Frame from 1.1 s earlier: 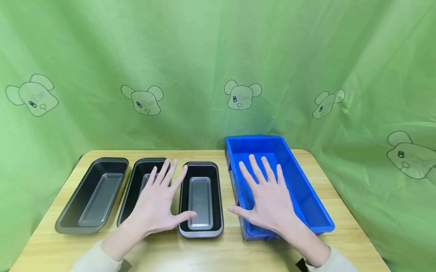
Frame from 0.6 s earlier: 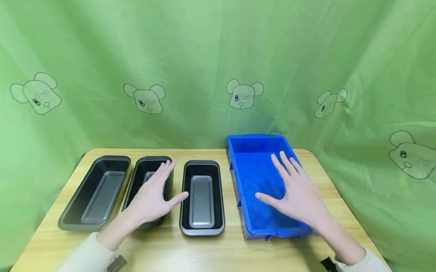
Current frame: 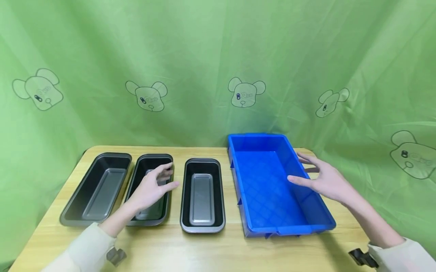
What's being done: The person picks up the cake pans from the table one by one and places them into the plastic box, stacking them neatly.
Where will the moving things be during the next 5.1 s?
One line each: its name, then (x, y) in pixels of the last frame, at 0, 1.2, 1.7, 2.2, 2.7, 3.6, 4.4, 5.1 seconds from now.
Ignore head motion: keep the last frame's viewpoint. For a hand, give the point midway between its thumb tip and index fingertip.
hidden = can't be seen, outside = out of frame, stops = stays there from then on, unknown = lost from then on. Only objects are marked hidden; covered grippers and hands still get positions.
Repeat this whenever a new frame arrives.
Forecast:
dark metal loaf pan: (202, 195) (202, 195) (202, 195) (205, 196) (206, 195) (207, 195) (215, 181) (236, 170)
left hand: (188, 171) (195, 192) (198, 194) (199, 196) (200, 198) (200, 197) (206, 183) (226, 173)
right hand: (302, 163) (321, 175) (319, 179) stops

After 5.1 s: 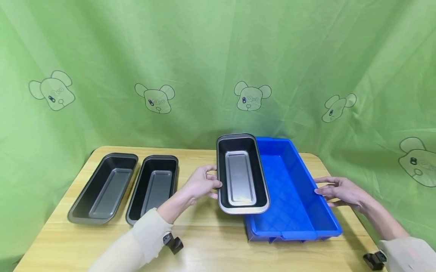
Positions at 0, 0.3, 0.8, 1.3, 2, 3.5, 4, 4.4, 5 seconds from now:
dark metal loaf pan: (241, 173) (249, 171) (260, 168) (268, 167) (275, 173) (286, 185) (289, 190) stops
left hand: (231, 175) (239, 174) (250, 171) (257, 170) (266, 175) (278, 185) (281, 190) (283, 191) (284, 187)

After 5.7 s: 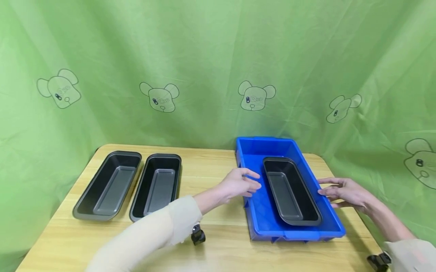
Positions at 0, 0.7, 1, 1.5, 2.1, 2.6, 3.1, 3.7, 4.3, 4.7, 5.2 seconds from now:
dark metal loaf pan: (157, 188) (157, 188) (157, 188) (157, 188) (157, 188) (158, 189) (159, 190) (158, 190) (167, 191) (172, 191) (185, 188)
left hand: (270, 181) (224, 169) (199, 158) (177, 152) (175, 155) (175, 157) (177, 156) (175, 154) (175, 153) (179, 152) (190, 149)

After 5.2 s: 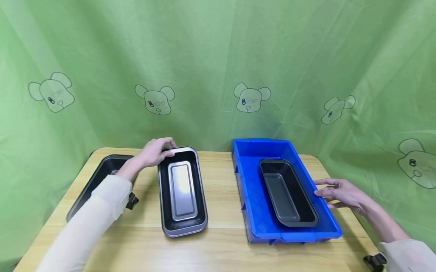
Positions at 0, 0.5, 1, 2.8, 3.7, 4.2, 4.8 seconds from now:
dark metal loaf pan: (181, 191) (199, 185) (216, 179) (280, 179) (287, 184) (289, 187) (287, 191)
left hand: (186, 151) (202, 145) (216, 139) (268, 141) (279, 147) (279, 150) (275, 159)

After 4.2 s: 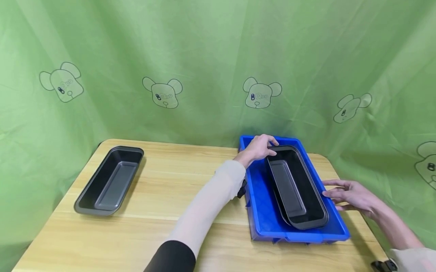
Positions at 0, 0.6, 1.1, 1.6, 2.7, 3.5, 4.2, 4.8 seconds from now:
left hand: (287, 148) (282, 157) (281, 156) (282, 152) (236, 147) (183, 146) (146, 151) (117, 162)

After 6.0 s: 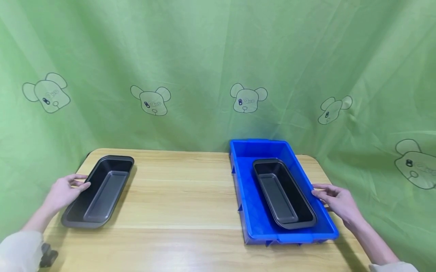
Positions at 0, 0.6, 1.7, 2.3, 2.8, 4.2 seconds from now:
dark metal loaf pan: (100, 191) (101, 191) (126, 187) (143, 186) (160, 186) (211, 184)
left hand: (101, 179) (101, 181) (123, 178) (139, 179) (155, 179) (204, 177)

